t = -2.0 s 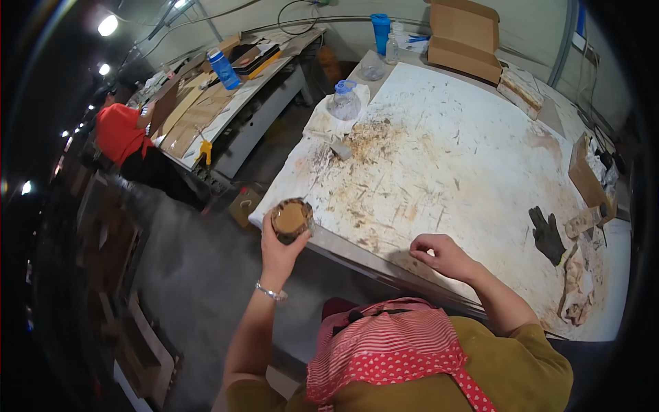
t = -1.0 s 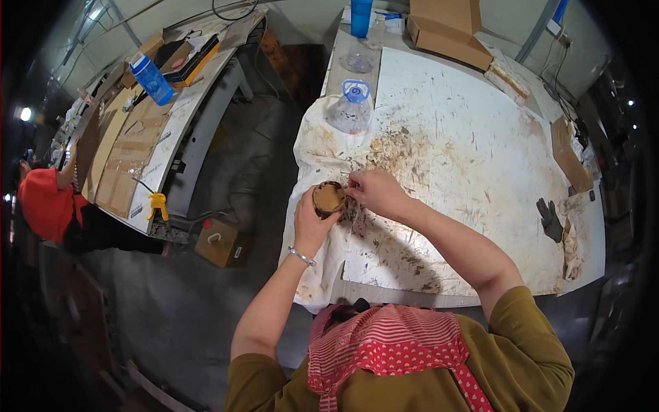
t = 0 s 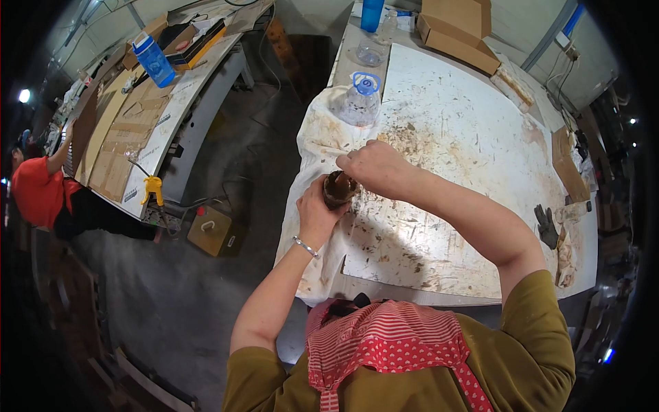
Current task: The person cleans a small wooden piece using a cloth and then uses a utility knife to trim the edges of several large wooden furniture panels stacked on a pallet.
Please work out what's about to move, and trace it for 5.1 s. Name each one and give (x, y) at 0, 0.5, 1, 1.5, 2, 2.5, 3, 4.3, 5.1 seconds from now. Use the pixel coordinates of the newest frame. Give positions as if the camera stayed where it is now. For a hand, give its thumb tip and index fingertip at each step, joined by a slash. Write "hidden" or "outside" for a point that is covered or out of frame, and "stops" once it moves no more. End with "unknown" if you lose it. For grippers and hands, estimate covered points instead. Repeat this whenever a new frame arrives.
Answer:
right hand: (357, 174)/(358, 169) (354, 183)/(357, 179) (359, 172)/(363, 172) (355, 180)/(355, 177) (359, 175)/(363, 177) (357, 171)/(361, 169) (354, 186)/(352, 182) (364, 172)/(364, 176) (354, 183)/(356, 177)

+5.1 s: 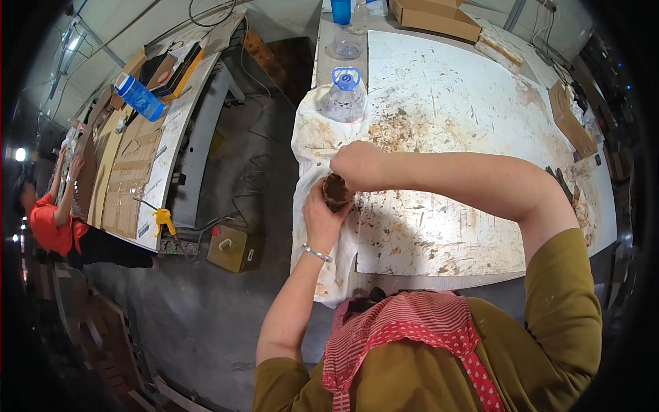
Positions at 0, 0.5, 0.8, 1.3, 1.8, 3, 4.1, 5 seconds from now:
small flat putty scraper: (338, 185) (348, 183) (341, 184) (336, 188) (351, 186) (346, 180) (334, 175) (336, 188)
right hand: (352, 181)/(353, 174) (359, 168)/(359, 177) (355, 173)/(360, 170) (352, 183)/(353, 178) (358, 176)/(358, 183) (358, 175)/(359, 171) (346, 163)/(343, 160) (339, 177)/(343, 172)

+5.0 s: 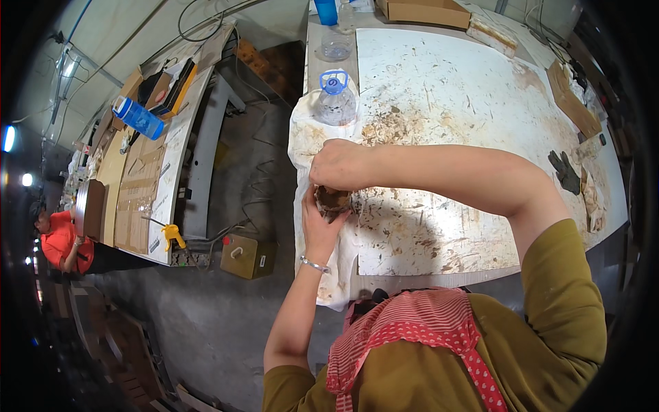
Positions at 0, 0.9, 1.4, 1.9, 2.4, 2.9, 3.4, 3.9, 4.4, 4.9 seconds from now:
small flat putty scraper: (329, 195) (380, 172) (372, 217) (387, 246) (496, 204) (509, 187) (541, 204) (559, 201) (563, 202) (552, 220)
black utility knife blade: hidden hidden hidden (599, 150) (599, 150) (599, 150) (599, 150) (585, 145) (608, 161) (597, 241)
left hand: (347, 211)/(312, 184) (341, 223)/(307, 195) (352, 284)/(346, 270) (378, 251)/(382, 231) (488, 199)/(496, 195) (509, 187)/(504, 183) (545, 199)/(537, 196) (560, 197)/(555, 196) (567, 198)/(558, 196) (553, 217)/(548, 217)
right hand: (332, 184)/(335, 178) (396, 170)/(388, 174) (396, 217)/(379, 220) (411, 251)/(398, 265) (560, 242)/(562, 248) (595, 243)/(596, 236) (600, 171)/(599, 171) (589, 153)/(589, 148) (608, 165)/(606, 166) (586, 251)/(590, 236)

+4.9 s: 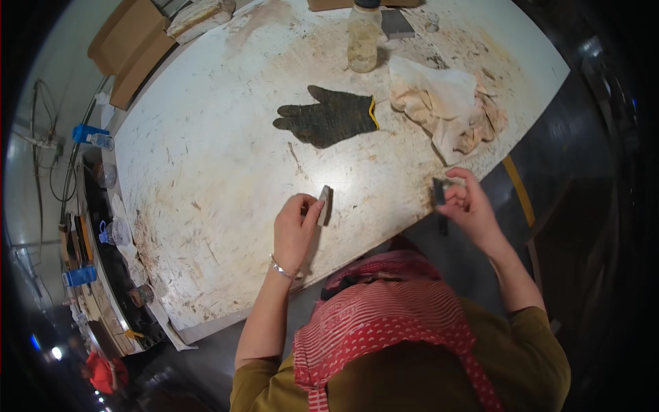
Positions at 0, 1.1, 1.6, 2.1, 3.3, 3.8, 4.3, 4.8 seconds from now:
small flat putty scraper: (324, 205) (311, 211) (325, 227) (338, 240) stops
black utility knife blade: (440, 205) (418, 245) (392, 234) (349, 239) (342, 241) (343, 239) stops
left hand: (318, 204)/(315, 204) (298, 211)/(301, 199) (315, 234)/(306, 219) (328, 239)/(318, 233) (334, 249)/(326, 239) stops
right hand: (441, 210)/(445, 178) (419, 239)/(411, 233) (399, 240)/(396, 232) (367, 245)/(364, 238) (364, 269)/(359, 252) (366, 268)/(354, 247) stops

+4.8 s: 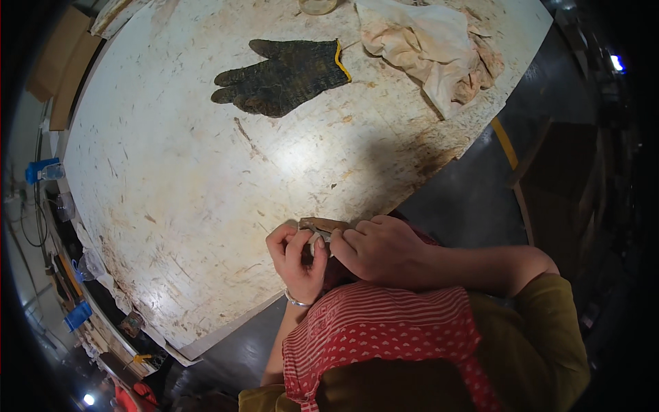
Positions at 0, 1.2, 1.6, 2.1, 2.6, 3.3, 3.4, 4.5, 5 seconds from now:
black utility knife blade: (323, 234) (329, 233) (322, 230) (328, 230) (331, 231) (328, 226) (331, 229) (323, 224) (340, 228)
left hand: (320, 239)/(309, 232) (319, 240)/(307, 232) (318, 241)/(306, 235) (320, 243)/(309, 236) (317, 243)/(307, 237) (313, 243)/(306, 237) (313, 244)/(305, 238) (309, 245)/(303, 239) (308, 246)/(298, 242)
right hand: (357, 260)/(344, 239) (365, 260)/(349, 236) (359, 256)/(338, 234) (368, 255)/(346, 233) (370, 257)/(350, 230) (370, 249)/(345, 227) (370, 249)/(346, 229) (359, 248)/(335, 226) (377, 260)/(359, 228)

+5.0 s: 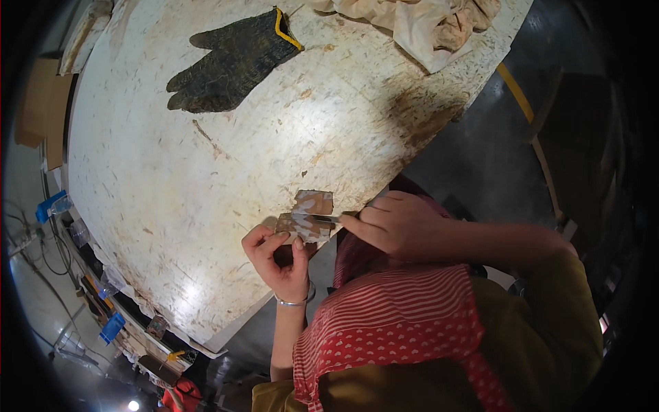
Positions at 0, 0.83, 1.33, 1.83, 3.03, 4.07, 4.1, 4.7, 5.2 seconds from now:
small flat putty scraper: (305, 228) (325, 224) (208, 277) (172, 322) hidden hidden hidden hidden hidden
black utility knife blade: (324, 218) (362, 128) outside outside (574, 118) (549, 147) (553, 145) (585, 111) (593, 166)
small putty-stained scraper offcut: (314, 202) (314, 202) (314, 202) (314, 202) (320, 173) hidden hidden hidden hidden
left hand: (294, 240)/(282, 238) (312, 240)/(296, 209) (223, 286)/(208, 287) (185, 318)/(175, 324) (333, 201)/(333, 192) (406, 56)/(407, 58) (410, 60)/(410, 62) (499, 87)/(499, 83) (575, 92)/(572, 93)
right hand: (371, 249)/(345, 216) (384, 148)/(375, 130) outside outside (583, 128)/(572, 115) (558, 159)/(553, 156) (560, 155)/(554, 151) (590, 122)/(583, 115) (591, 171)/(591, 170)

